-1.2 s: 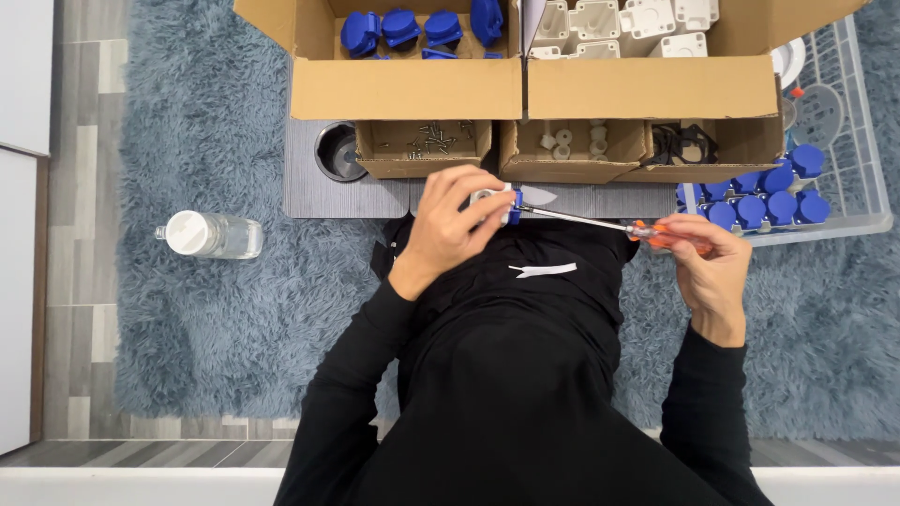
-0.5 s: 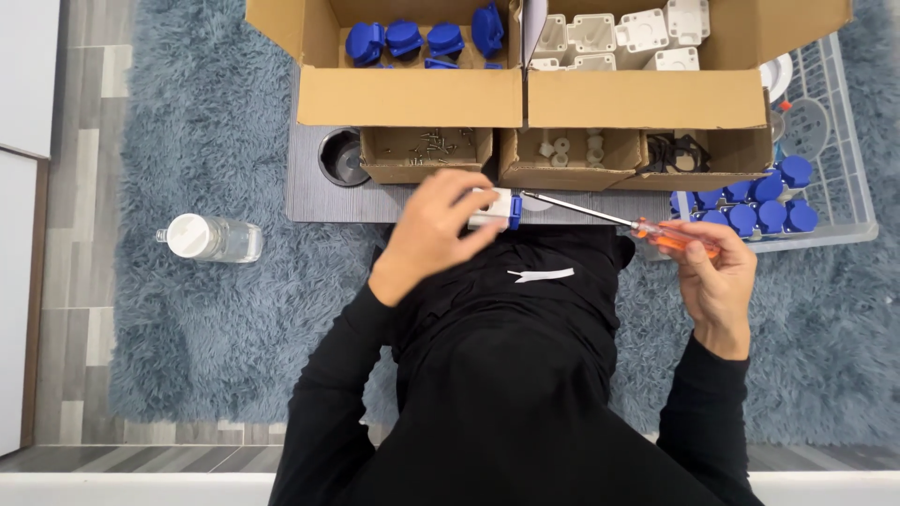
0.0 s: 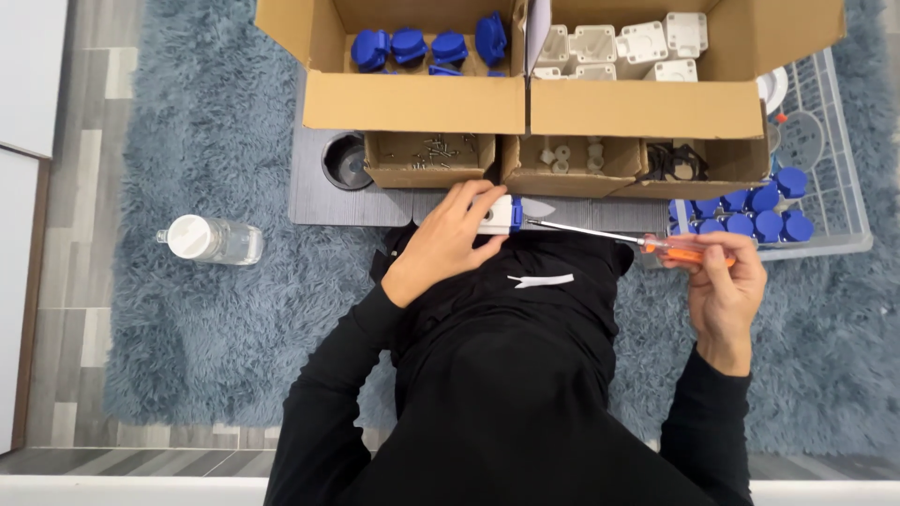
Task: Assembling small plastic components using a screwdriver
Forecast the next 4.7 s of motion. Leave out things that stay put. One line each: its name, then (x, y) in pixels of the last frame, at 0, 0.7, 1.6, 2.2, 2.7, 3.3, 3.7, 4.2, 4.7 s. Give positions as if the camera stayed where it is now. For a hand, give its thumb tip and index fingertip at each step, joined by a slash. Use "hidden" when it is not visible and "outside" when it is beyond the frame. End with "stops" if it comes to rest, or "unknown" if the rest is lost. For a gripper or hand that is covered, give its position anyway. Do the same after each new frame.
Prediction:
orange-handled screwdriver: (636, 240) (610, 237) (600, 240) (597, 243) (596, 243) (599, 240) (608, 231) stops
left hand: (503, 235)/(502, 190) (502, 235)/(495, 199) (515, 238)/(503, 195) (516, 235)/(502, 197) (518, 234)/(504, 199) (522, 232)/(508, 197) (521, 230)/(505, 197) (520, 231)/(507, 198) (509, 226)/(508, 189)
right hand: (711, 245)/(701, 242) (679, 237)/(671, 235) (651, 240)/(646, 230) (648, 235)/(638, 238) (654, 232)/(633, 232) (656, 228)/(634, 234) (640, 239)/(649, 220) (636, 239)/(646, 221) (644, 232)/(652, 217)

